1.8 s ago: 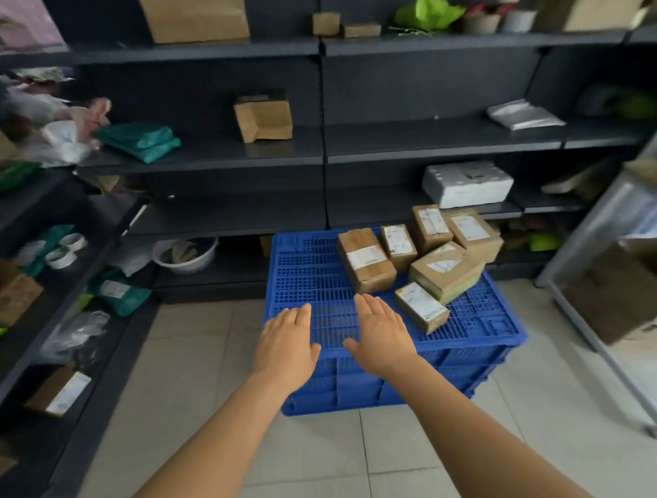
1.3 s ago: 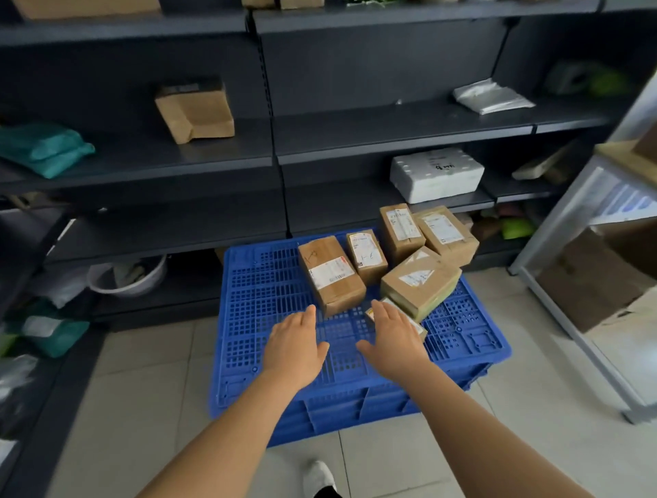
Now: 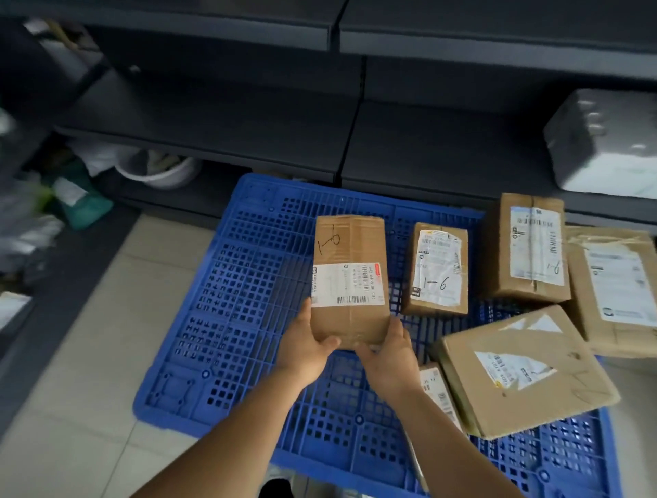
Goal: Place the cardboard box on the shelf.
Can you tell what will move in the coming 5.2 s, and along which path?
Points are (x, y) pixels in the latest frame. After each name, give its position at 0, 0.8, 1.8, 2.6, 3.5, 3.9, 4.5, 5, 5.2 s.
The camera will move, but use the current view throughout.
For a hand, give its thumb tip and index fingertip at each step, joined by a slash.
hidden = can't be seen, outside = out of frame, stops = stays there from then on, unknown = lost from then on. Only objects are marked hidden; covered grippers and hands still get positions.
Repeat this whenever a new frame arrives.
long cardboard box with red-marked label: (350, 279) outside hidden hidden hidden hidden hidden hidden hidden
left hand: (339, 336)/(309, 293) outside unknown
right hand: (361, 340)/(392, 312) outside unknown

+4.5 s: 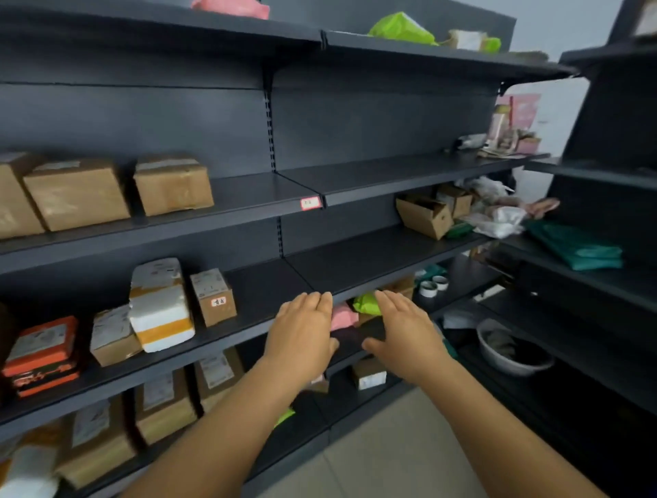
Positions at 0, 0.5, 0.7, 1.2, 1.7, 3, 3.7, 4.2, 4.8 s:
left hand: (342, 330)/(332, 279) (544, 482)/(532, 399) outside outside unknown
right hand: (359, 334)/(377, 281) outside/(602, 432) outside outside unknown

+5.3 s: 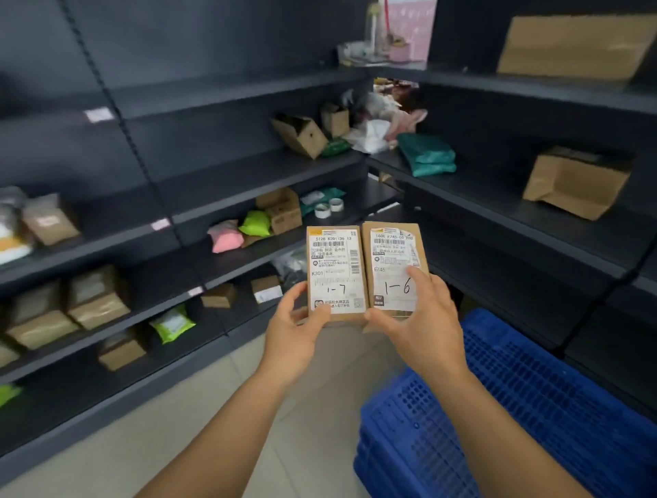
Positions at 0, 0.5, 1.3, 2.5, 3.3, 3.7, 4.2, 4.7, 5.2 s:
small flat cardboard box marked 1-7: (336, 272) (83, 245) (25, 171) (40, 183) (95, 217) stops
small cardboard box marked 1-6: (396, 267) (171, 225) (42, 84) (10, 81) stops
left hand: (329, 306)/(312, 281) (51, 280)/(37, 255) (4, 181)/outside (11, 185)/(8, 182) (81, 229)/(80, 215) (87, 231)/(87, 205) (98, 225)/(93, 200) (162, 237)/(161, 208) (272, 332)/(285, 285)
right hand: (367, 309)/(408, 264) (107, 268)/(157, 212) outside/(22, 52) outside (97, 219)/(98, 217) (108, 230)/(105, 205) (105, 225)/(112, 200) (174, 241)/(191, 211) (296, 357)/(334, 322)

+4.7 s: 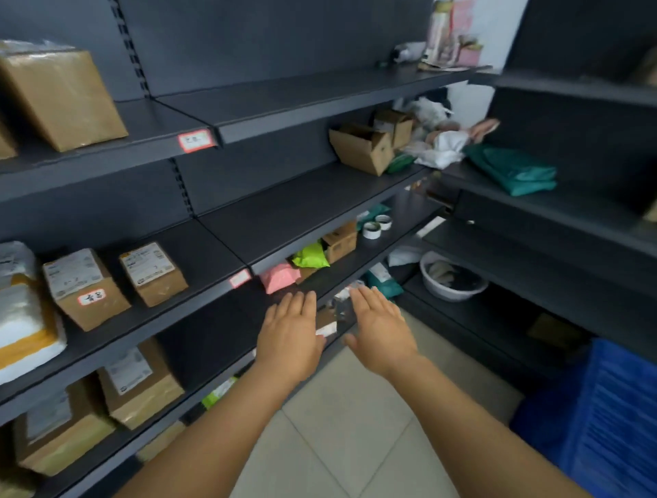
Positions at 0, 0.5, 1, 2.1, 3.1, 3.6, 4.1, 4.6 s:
cardboard box with torn label: hidden outside outside outside outside outside outside (557, 331)
left hand: (328, 324)/(312, 279) outside/(637, 420) outside outside outside outside outside (534, 408)/(451, 355)
right hand: (342, 328)/(353, 279) outside outside outside outside outside outside (561, 401)/(539, 290)

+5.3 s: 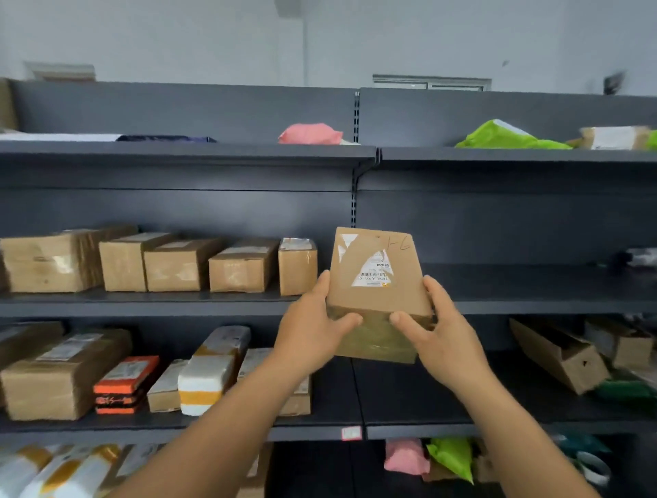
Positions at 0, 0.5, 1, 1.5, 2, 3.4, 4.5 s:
cardboard box with torn label: (378, 293) (355, 274) (330, 266) (330, 260) (327, 266) stops
left hand: (360, 309)/(335, 265) (339, 269)/(339, 247) (308, 260)/(314, 245) (330, 278)/(330, 243) (383, 431)/(380, 356) unknown
right hand: (395, 311)/(425, 270) (377, 262)/(381, 242) (350, 257)/(352, 239) (346, 286)/(361, 245) (388, 437)/(426, 374) unknown

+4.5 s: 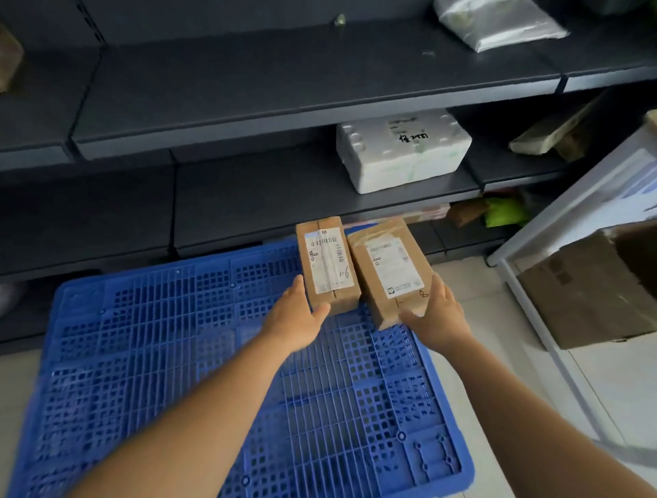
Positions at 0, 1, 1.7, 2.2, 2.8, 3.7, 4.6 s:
tall taped cardboard box marked 1-6: (327, 264) (293, 264) hidden hidden hidden hidden hidden
wide cardboard box marked 1-8: (392, 270) (359, 266) outside hidden hidden hidden hidden
left hand: (328, 300)/(297, 269) (293, 299)/(274, 279) outside unknown
right hand: (400, 313)/(431, 278) (383, 284)/(377, 264) (114, 422)/(86, 381) unknown

